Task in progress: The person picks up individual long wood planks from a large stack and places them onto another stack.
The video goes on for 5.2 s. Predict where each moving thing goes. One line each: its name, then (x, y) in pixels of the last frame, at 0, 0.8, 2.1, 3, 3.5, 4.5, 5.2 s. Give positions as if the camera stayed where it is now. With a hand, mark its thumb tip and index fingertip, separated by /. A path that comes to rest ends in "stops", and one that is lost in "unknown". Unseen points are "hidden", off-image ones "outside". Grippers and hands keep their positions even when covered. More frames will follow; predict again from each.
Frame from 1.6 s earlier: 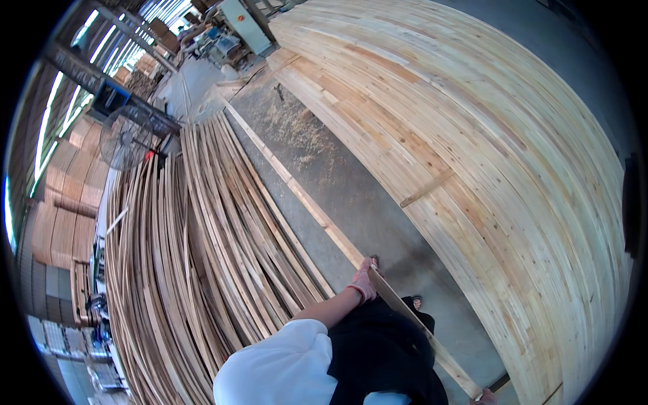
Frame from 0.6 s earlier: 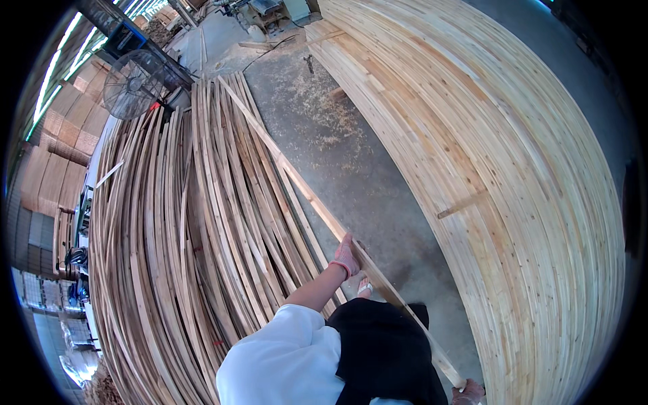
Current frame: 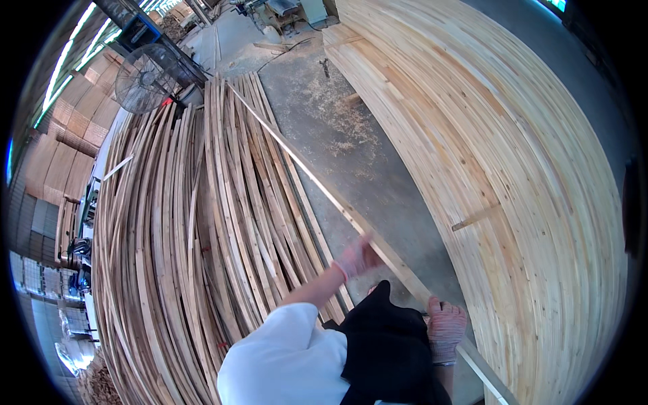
long pale wood plank: (362, 227) (386, 245) (441, 322) (370, 262) (378, 243) (128, 234) hidden
left hand: (369, 229)/(385, 237) (412, 274)/(422, 267) (403, 272)/(409, 271) (399, 289)/(402, 284) (409, 268)/(413, 263) (130, 244)/(139, 226) (299, 223)/(307, 228)
right hand: (439, 313)/(441, 302) (482, 393)/(514, 368) (483, 385)/(505, 377) (460, 394)/(478, 385) (476, 383)/(499, 371) (417, 299)/(424, 292) (419, 325)/(422, 327)

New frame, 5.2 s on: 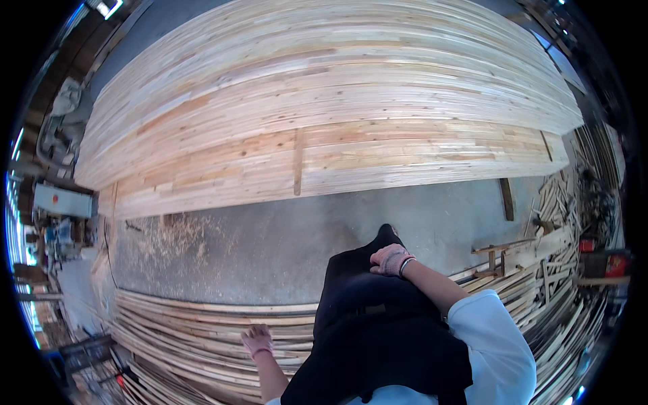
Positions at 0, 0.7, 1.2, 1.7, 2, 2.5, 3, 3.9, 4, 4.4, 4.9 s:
long pale wood plank: hidden (385, 92) (403, 77) (342, 73) (304, 101) (255, 182) (213, 225) (168, 201) (157, 203) (204, 186) (205, 206)
left hand: (242, 336)/(251, 330) (302, 102)/(315, 114) (321, 79)/(324, 92) (326, 79)/(331, 87) (305, 109)/(319, 104) (263, 186)/(285, 174) (226, 224)/(235, 213) (191, 199)/(200, 191) (174, 199)/(182, 192) (176, 200)/(189, 190) (237, 215)/(246, 212)
right hand: (372, 270)/(378, 264) (418, 98)/(424, 90) (430, 84)/(429, 76) (430, 73)/(425, 67) (448, 113)/(442, 94) (489, 197)/(491, 193) (447, 200)/(443, 194) (458, 159)/(465, 163) (426, 154)/(434, 162) (297, 165)/(313, 169) (299, 188)/(308, 180)

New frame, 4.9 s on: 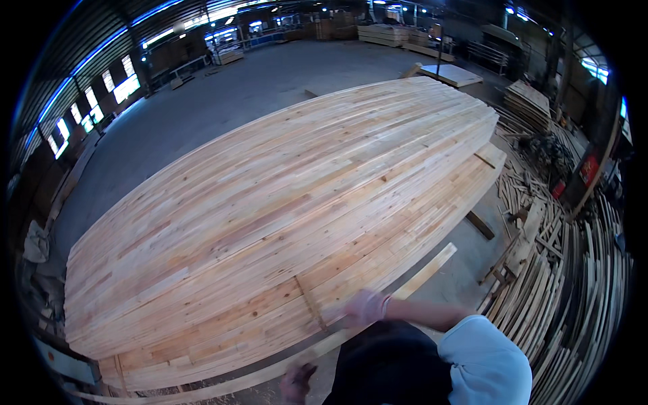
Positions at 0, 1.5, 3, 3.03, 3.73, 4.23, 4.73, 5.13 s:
long pale wood plank: (268, 373) (76, 379) (76, 379) (76, 379) hidden hidden hidden hidden
long pale wood plank: hidden (291, 225) (255, 341) (254, 347) (277, 366) (307, 363) (277, 377) (232, 373)
left hand: (300, 369)/(305, 362) (285, 270)/(298, 263) (274, 334)/(283, 323) (277, 338)/(284, 329) (300, 362)/(305, 342) (327, 352)/(332, 346) (304, 351)/(312, 346) (205, 380)/(209, 374)
right hand: (351, 324)/(352, 314) (372, 203)/(365, 186) (450, 243)/(443, 231) (451, 246)/(444, 233) (397, 297)/(390, 282) (415, 273)/(408, 265) (465, 217)/(472, 214) (393, 263)/(402, 261)

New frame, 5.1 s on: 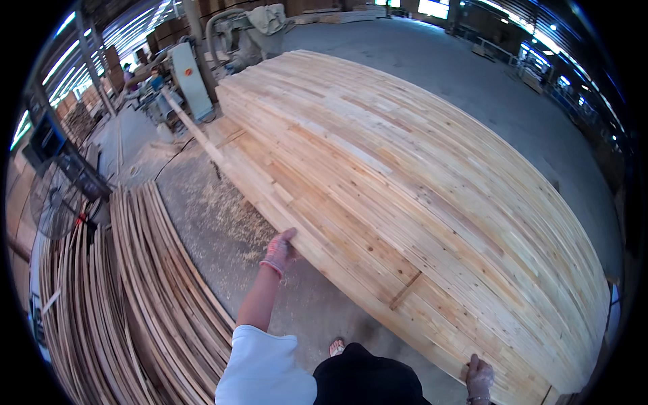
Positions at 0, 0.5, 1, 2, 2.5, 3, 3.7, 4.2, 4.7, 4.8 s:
long pale wood plank: (314, 253) (312, 261) (329, 284) (213, 106) (213, 106) (213, 106) (213, 106) (213, 106) hidden hidden
long pale wood plank: hidden hidden hidden (454, 256) (436, 242) (436, 243) (353, 289) (327, 287) (342, 311) (356, 315)
left hand: (293, 229)/(298, 229) (381, 345)/(392, 343) (300, 262)/(304, 268) (338, 301)/(353, 305) (378, 297)/(384, 299) (393, 286)/(399, 290) (366, 300)/(378, 308) (353, 305)/(360, 311) (360, 329)/(367, 333) (378, 344)/(386, 347)
right hand: (471, 358)/(471, 364) (370, 316)/(374, 306) (445, 365)/(446, 368) (496, 306)/(510, 296) (499, 309)/(510, 299) (504, 308)/(512, 297) (444, 394)/(448, 385) outside (447, 397)/(450, 390) (438, 387)/(444, 379)

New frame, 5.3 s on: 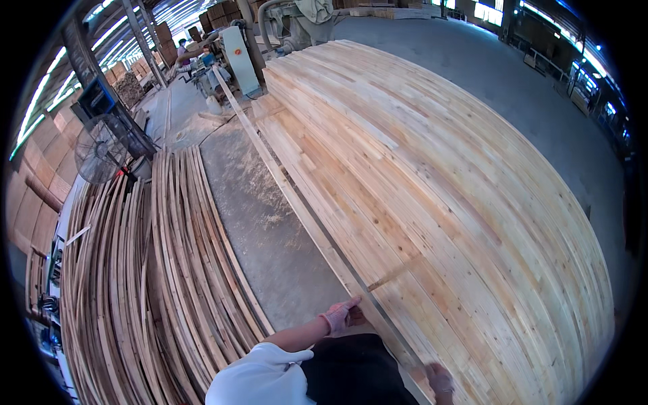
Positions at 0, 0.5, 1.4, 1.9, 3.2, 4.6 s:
long pale wood plank: (344, 275) (316, 228) (331, 231) (323, 228) (270, 102) (270, 102)
long pale wood plank: hidden hidden hidden hidden (439, 235) (335, 246)
left hand: (359, 298)/(366, 302) (313, 224)/(320, 226) (346, 285)/(352, 281) (317, 228)/(323, 236) (326, 260)/(341, 264) (344, 254)/(351, 261)
right hand: (427, 368)/(431, 367) (456, 389)/(455, 397) (353, 276)/(362, 272) (382, 311)/(390, 316) (484, 303)/(498, 297) (419, 400)/(423, 403)

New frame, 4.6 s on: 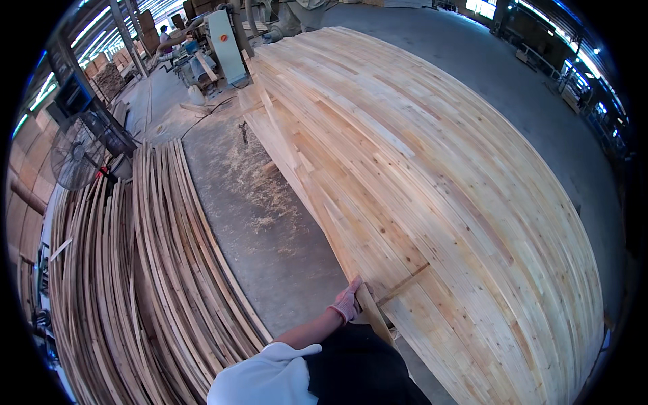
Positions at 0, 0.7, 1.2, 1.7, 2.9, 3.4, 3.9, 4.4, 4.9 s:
long pale wood plank: (346, 265) (343, 287) (375, 331) (354, 291) (340, 244) (413, 255) (390, 191) (419, 103) hidden
left hand: (359, 278)/(366, 284) (353, 287)/(358, 290) (375, 327)/(378, 329) (361, 284)/(365, 284) (332, 253)/(338, 256) (367, 307)/(374, 315) (305, 250)/(317, 254) (402, 275)/(406, 283) (389, 282)/(384, 290)
right hand: outside (420, 391)/(428, 388) (422, 363)/(426, 354) (470, 403)/outside (417, 347)/(424, 348) (376, 307)/(383, 306) (446, 322)/(437, 324) (488, 297)/(492, 292) (482, 255)/(488, 237)

